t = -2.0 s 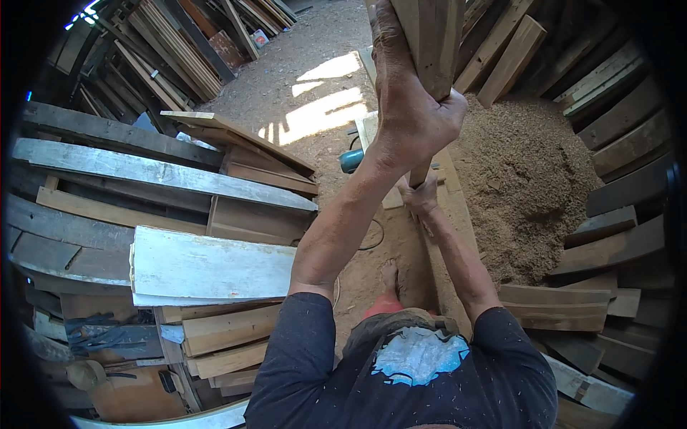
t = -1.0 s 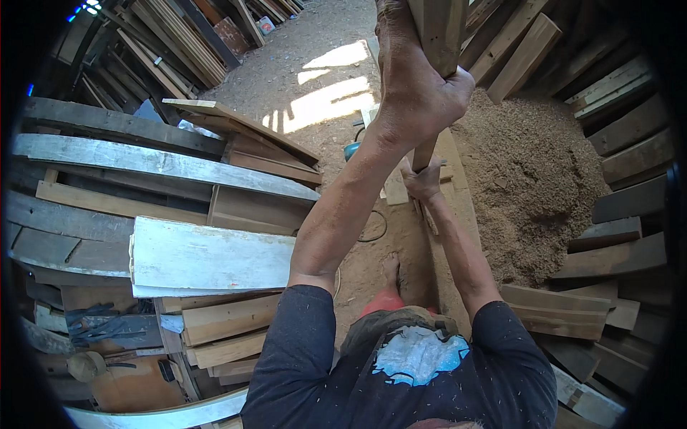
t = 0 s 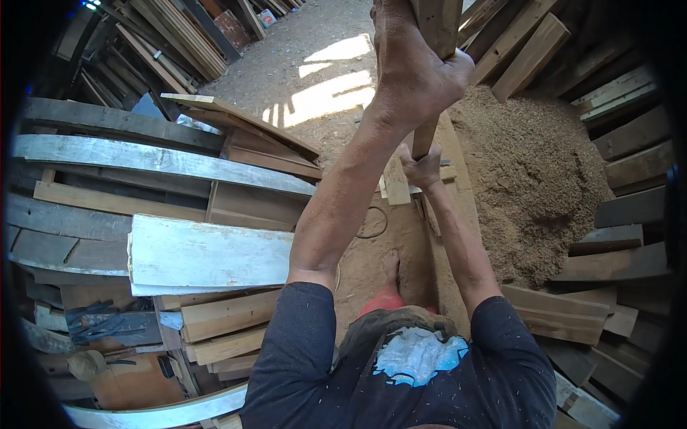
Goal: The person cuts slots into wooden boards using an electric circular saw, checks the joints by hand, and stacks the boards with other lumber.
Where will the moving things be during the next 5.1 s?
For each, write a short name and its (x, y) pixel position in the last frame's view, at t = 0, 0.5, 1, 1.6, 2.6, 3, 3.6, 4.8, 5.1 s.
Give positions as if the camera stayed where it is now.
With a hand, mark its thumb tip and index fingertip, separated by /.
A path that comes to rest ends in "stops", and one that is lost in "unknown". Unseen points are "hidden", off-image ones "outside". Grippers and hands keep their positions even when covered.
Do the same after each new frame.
wide wooden board with slotted ends: (438, 48) (435, 40) (423, 106) (420, 98) (414, 88) (414, 84) (409, 77) (404, 57) (401, 48)
left hand: (450, 51)/outside (441, 38)/outside (439, 31)/outside (430, 17)/outside (430, 11)/outside (424, 0)/outside outside outside outside
right hand: (407, 148)/(409, 149) (405, 142)/(408, 143) (403, 134)/(405, 133) (401, 125)/(404, 126) (398, 114)/(400, 115) (397, 109)/(400, 110) (395, 99)/(399, 100) (373, 65)/(379, 61) (435, 78)/(444, 53)

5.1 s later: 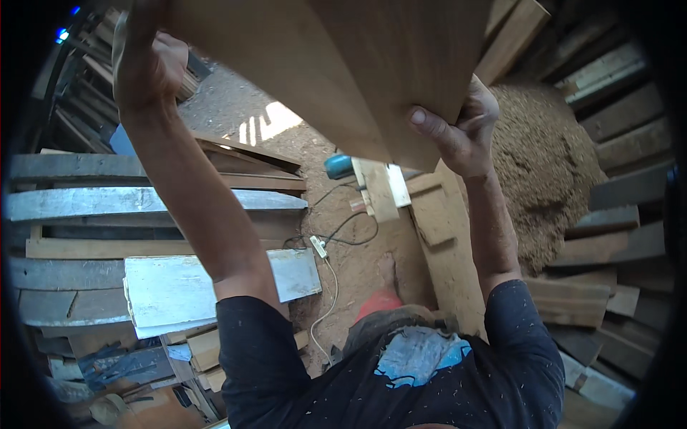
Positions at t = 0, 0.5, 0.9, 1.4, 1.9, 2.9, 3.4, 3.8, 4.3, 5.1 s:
wide wooden board with slotted ends: (370, 75) (476, 183) (505, 255) (505, 180) (520, 165) (488, 97) (471, 75) (465, 68) (456, 55) (446, 45)
left hand: (130, 4)/outside (509, 238)/(499, 179) (538, 220)/(527, 163) (555, 253)/(547, 184) (585, 272)/(601, 174) (521, 155)/outside (505, 140)/(452, 13) (487, 112)/(458, 48) (473, 90)/(440, 21) (461, 67)/outside
right hand: (414, 104)/(423, 70) (493, 196)/(467, 191) (498, 238)/(502, 212) (449, 295)/(487, 262) (450, 276)/(480, 233) (401, 215)/(408, 203) (395, 201)/(403, 194) (395, 195)/(402, 188) (393, 186)/(400, 179) (389, 176)/(399, 174)

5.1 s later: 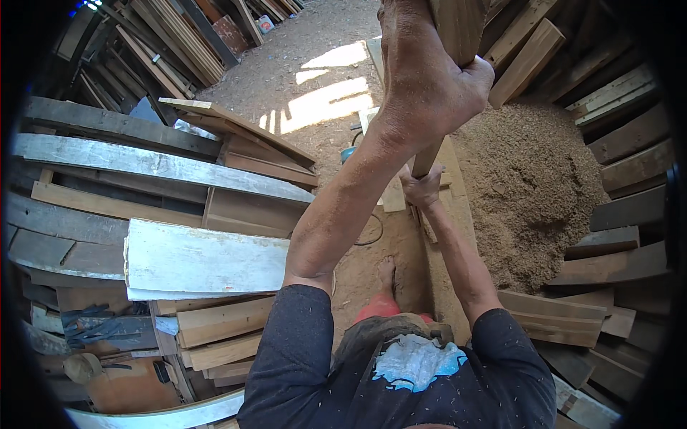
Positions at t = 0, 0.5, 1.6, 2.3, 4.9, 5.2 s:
wide wooden board with slotted ends: (458, 45) (453, 37) (418, 110) (413, 97) (388, 54) (382, 53)
left hand: (465, 51)/outside (457, 45)/outside (433, 11)/outside (434, 3)/outside outside outside
right hand: (399, 166)/(409, 165) (399, 159)/(406, 158) (396, 141)/(401, 141) (394, 128)/(399, 129) (377, 86)/(385, 81) (371, 74)/(375, 60)

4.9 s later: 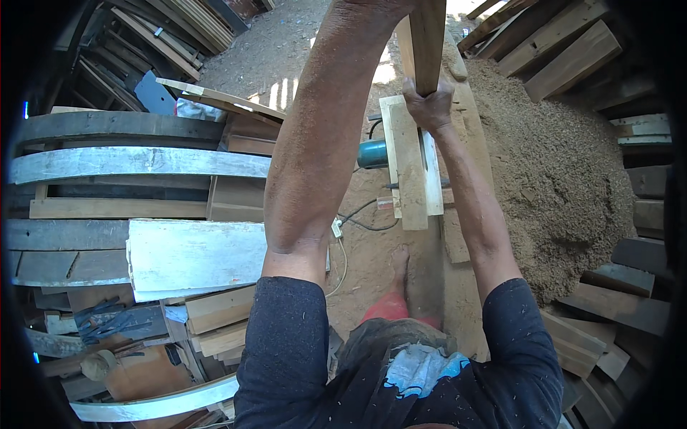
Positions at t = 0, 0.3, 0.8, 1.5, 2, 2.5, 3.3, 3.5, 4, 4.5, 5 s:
wide wooden board with slotted ends: (427, 43) (421, 42) (459, 10) (496, 348) (491, 346) (470, 299) (462, 287) (470, 299) (481, 329) (508, 339) (539, 332)
right hand: (406, 76)/(416, 70) (397, 59)/(404, 41) (456, 113)/(483, 65) (600, 372)/(599, 363) (574, 347)/(576, 333) (532, 341)/(536, 323) (503, 342)/(503, 331) (501, 351)/(502, 342) (495, 357)/(495, 348) (511, 366)/(513, 356) (537, 376)/(540, 367)

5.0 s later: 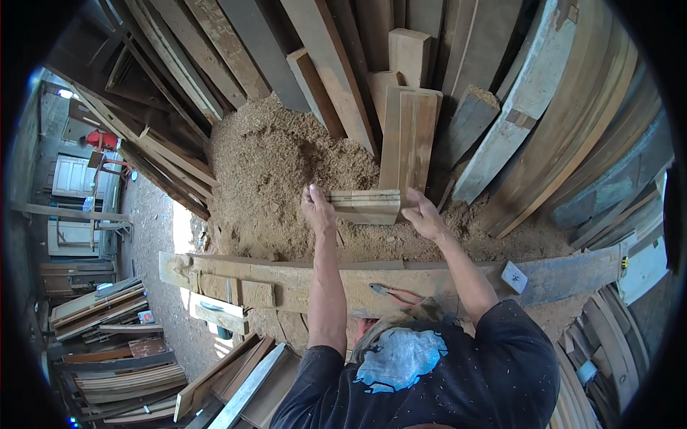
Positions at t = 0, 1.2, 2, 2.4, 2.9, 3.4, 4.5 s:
wide wooden board with slotted ends: (363, 206) (389, 177) (389, 177) (389, 177) (389, 177) hidden hidden
left hand: (311, 184)/(322, 191) (308, 330)/(312, 332) (261, 303)/(263, 301) (258, 303)/(261, 299) (342, 344)/(342, 344) (392, 364)/(396, 362) outside
right hand: (403, 203)/(400, 195) (357, 287)/(370, 280) (372, 290)/(375, 279) (370, 291)/(372, 281) (361, 286)/(367, 275) (341, 274)/(353, 258) (347, 365)/(349, 360)

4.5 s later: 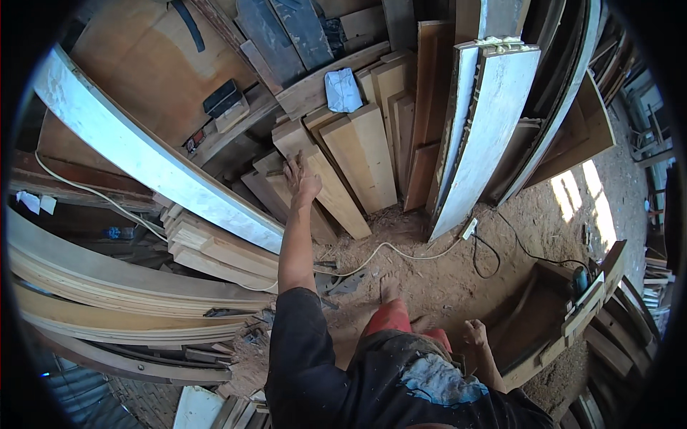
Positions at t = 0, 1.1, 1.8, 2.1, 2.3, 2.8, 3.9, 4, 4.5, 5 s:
long brown wooden board with slotted ends: (298, 202) (300, 202) (342, 258) (353, 267) (352, 277) (390, 293) (357, 234) (347, 241) (353, 274) (355, 269)
left hand: (316, 178)/(298, 150) (292, 189)/(289, 169) (339, 280)/(331, 266) (344, 289)/(332, 277) (326, 301)/(334, 292) (361, 280)/(374, 274) (388, 314)/(377, 290) (366, 322)/(356, 301) (368, 340)/(394, 329) (365, 342)/(401, 324)
right hand: (465, 321)/(465, 325) (463, 323)/(464, 330) (375, 258)/(374, 267) (364, 267)/(364, 277) (364, 284)/(365, 294) (457, 316)/(450, 324) (486, 301)/(476, 299) (479, 306)/(471, 301) (456, 328)/(467, 314) (451, 332)/(463, 314)

